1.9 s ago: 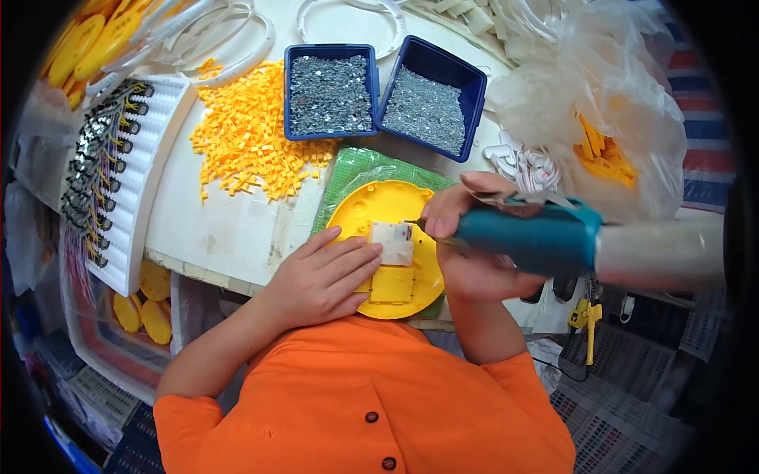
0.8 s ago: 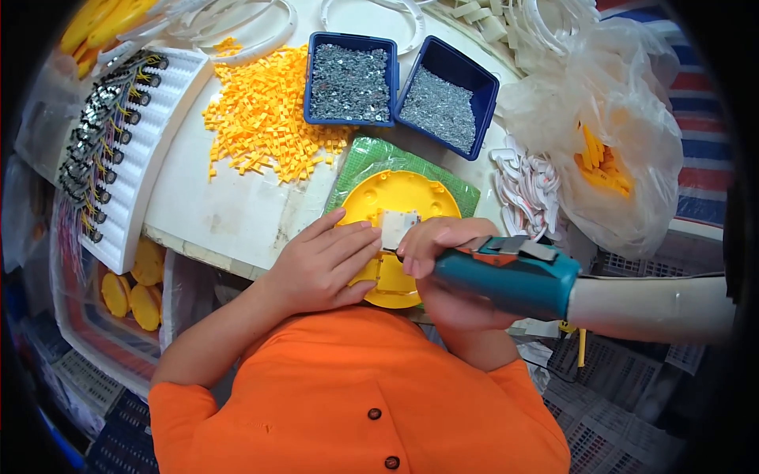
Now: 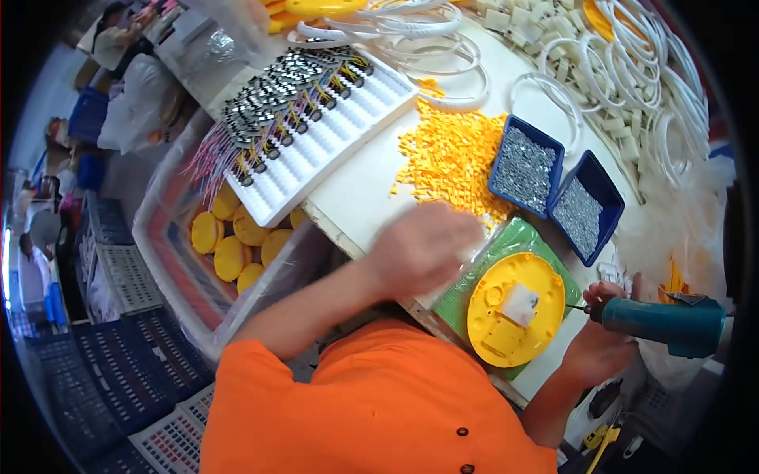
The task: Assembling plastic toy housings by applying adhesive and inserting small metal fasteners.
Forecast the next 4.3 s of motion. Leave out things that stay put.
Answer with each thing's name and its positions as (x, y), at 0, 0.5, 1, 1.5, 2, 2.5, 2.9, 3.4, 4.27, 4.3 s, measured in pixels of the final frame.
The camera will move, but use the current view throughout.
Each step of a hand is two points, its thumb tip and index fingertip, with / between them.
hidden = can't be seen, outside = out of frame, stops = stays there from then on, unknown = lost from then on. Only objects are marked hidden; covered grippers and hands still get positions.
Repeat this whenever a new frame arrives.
teal electric screwdriver: (658, 322) (652, 316) (666, 301) (666, 301) (666, 301) (666, 301) (666, 301) (635, 292) (616, 330) (617, 330)
small round speaker with wires and switch board: hidden (361, 65) (311, 21) (491, 322) (504, 298) (490, 292) stops
left hand: (458, 258)/(475, 233) (356, 76)/(357, 70) (294, 19)/(306, 14) (474, 323)/(480, 315) (477, 325)/(495, 294) (521, 176)/(522, 159) (515, 162)/(513, 155) (495, 283)/(498, 274) (492, 303)/(495, 295) (491, 304)/(496, 296)
right hand: (636, 337)/(634, 276) (568, 312)/(581, 288) (572, 360)/(600, 350) (494, 313)/(476, 305) (499, 314)/(505, 299) (489, 302)/(497, 292) (612, 298)/(643, 286) (659, 338)/(615, 246) (642, 360)/(597, 271) (642, 363)/(598, 272)

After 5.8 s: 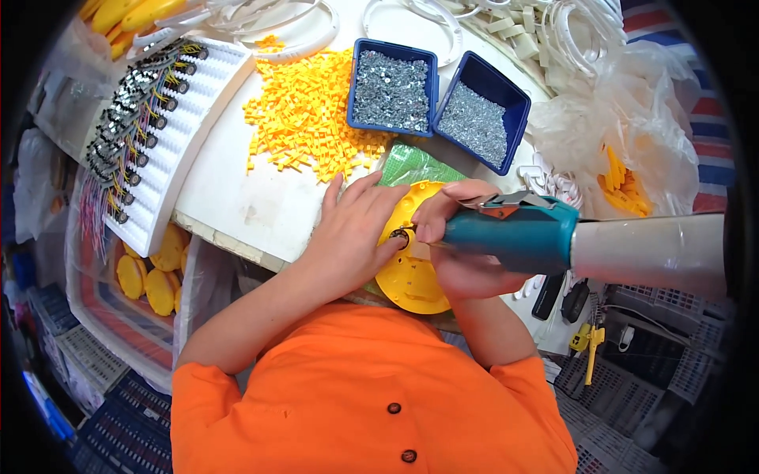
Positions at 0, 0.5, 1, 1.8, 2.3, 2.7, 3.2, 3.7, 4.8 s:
teal electric screwdriver: (508, 236) (561, 258) (556, 251) (540, 266) (530, 266) (520, 260) (505, 275) (595, 190) (563, 131)
small metal screw: hidden hidden hidden (407, 247) (399, 260) (393, 258) hidden hidden hidden
left hand: (398, 238)/(406, 187) (381, 91)/(380, 82) (394, 219)/(393, 210) (404, 254)/(401, 243) (382, 294)/(399, 235) (383, 292)/(400, 236) (381, 292)/(405, 236) (383, 245)/(386, 186) (316, 201)/(347, 192)
right hand: (553, 251)/(449, 187) (597, 302)/(522, 207) (597, 285)/(506, 191) (581, 301)/(484, 208) (569, 294)/(483, 212) (561, 285)/(469, 206) (538, 305)/(442, 236) (626, 251)/(574, 136) (506, 267)/(506, 255)

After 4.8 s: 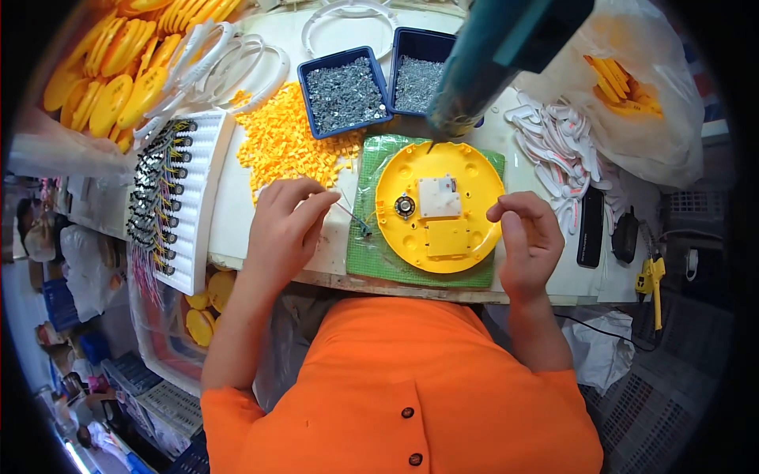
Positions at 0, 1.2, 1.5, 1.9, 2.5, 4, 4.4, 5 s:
yellow soldering iron: (656, 273) (657, 308) (567, 252) (500, 265) (471, 264) (451, 260) (463, 261) (473, 261)
left hand: (312, 211)/(331, 196) (397, 248)/(397, 241) (393, 255)/(393, 251) (398, 228)/(395, 225) (407, 217)/(404, 212) (406, 216)/(403, 213) (406, 216)/(403, 213) (370, 204)/(367, 193)
right hand: (509, 217)/(502, 204) (656, 306)/(664, 305) (569, 261)/(577, 237) (501, 283)/(524, 253) (478, 291)/(503, 270) (465, 294)/(490, 265) (474, 299)/(501, 267) (479, 293)/(508, 264)

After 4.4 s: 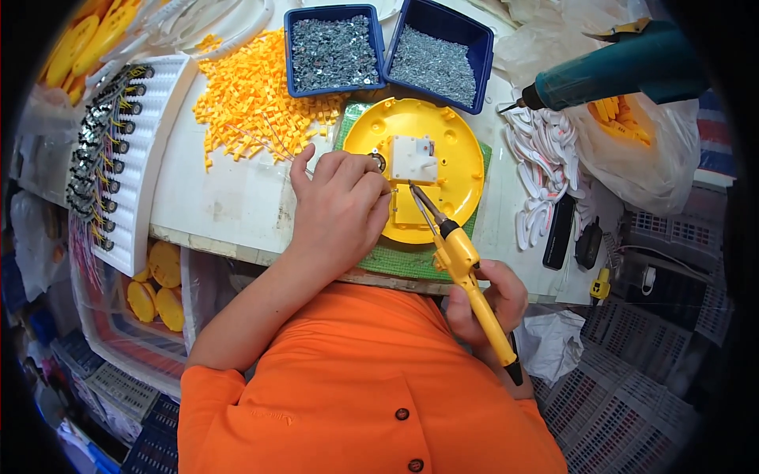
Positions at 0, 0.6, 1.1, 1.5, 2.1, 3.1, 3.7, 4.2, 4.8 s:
yellow soldering iron: (461, 261) (469, 261) (476, 261) (496, 273) (485, 290) (472, 285) (471, 285) (517, 271) (510, 198)
left hand: (381, 197)/(379, 193) (346, 179)/(345, 167) (313, 189)/(320, 182) (236, 190)/(238, 186) (412, 226)/(415, 216) (421, 220)/(422, 214) stops
right hand: (449, 293)/(483, 264) (455, 287)/(492, 262) (461, 291)/(498, 263) (480, 297)/(514, 275) (470, 314)/(502, 297) (462, 307)/(491, 285) (461, 310)/(489, 294) (507, 291)/(538, 268) (468, 220)/(497, 193)

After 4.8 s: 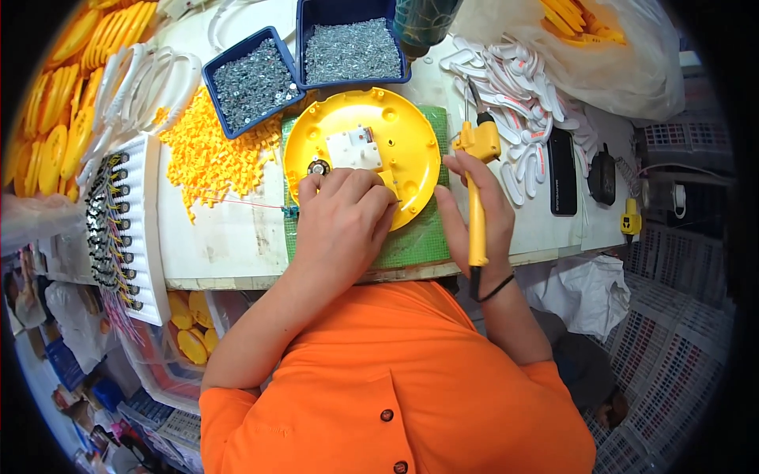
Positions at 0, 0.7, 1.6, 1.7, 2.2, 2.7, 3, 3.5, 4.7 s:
round yellow toy housing with white gearbox: (362, 160) (362, 164) (366, 196) stops
yellow soldering iron: (477, 154) (459, 140) (478, 174) (480, 173) (487, 192) (467, 198) (464, 198) (473, 190) (458, 192)
left hand: (389, 208)/(386, 205) (243, 222)/(246, 210) (414, 224)/(411, 213) (414, 223)/(410, 211) (359, 189)/(351, 182) (356, 187)/(348, 182) (356, 186)/(349, 183) (355, 185)/(348, 184) (355, 175)/(349, 174)
right hand: (440, 192)/(457, 155) (429, 181)/(439, 140) (433, 220)/(456, 187) (433, 220)/(457, 186) (497, 210)/(493, 168) (484, 211)/(475, 188) (483, 212)/(471, 189) (491, 204)/(479, 182) (480, 208)/(468, 183)

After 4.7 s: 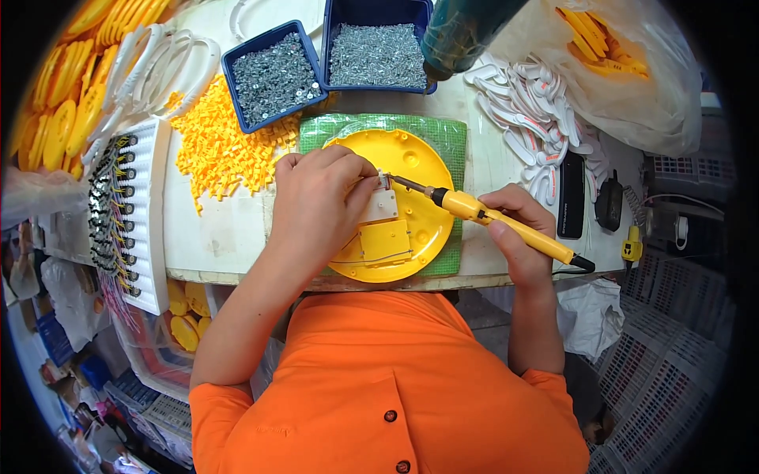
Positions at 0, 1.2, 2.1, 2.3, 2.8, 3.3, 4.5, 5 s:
yellow soldering iron: (473, 210) (640, 283) (645, 251) stops
left hand: (371, 182)/(366, 181) (352, 179)/(343, 180) (343, 173)/(336, 175) (343, 174)/(337, 176) (344, 172)/(338, 174) (346, 178)/(340, 168) (285, 166)/(283, 167) (296, 228)/(289, 218)
right hand: (493, 228)/(483, 201) (645, 293)/(647, 283) (723, 247)/(724, 261) (718, 239)/(713, 242) (647, 269)/(642, 271) (695, 360)/(698, 352) (325, 251)/(316, 231) (322, 230)/(312, 209)

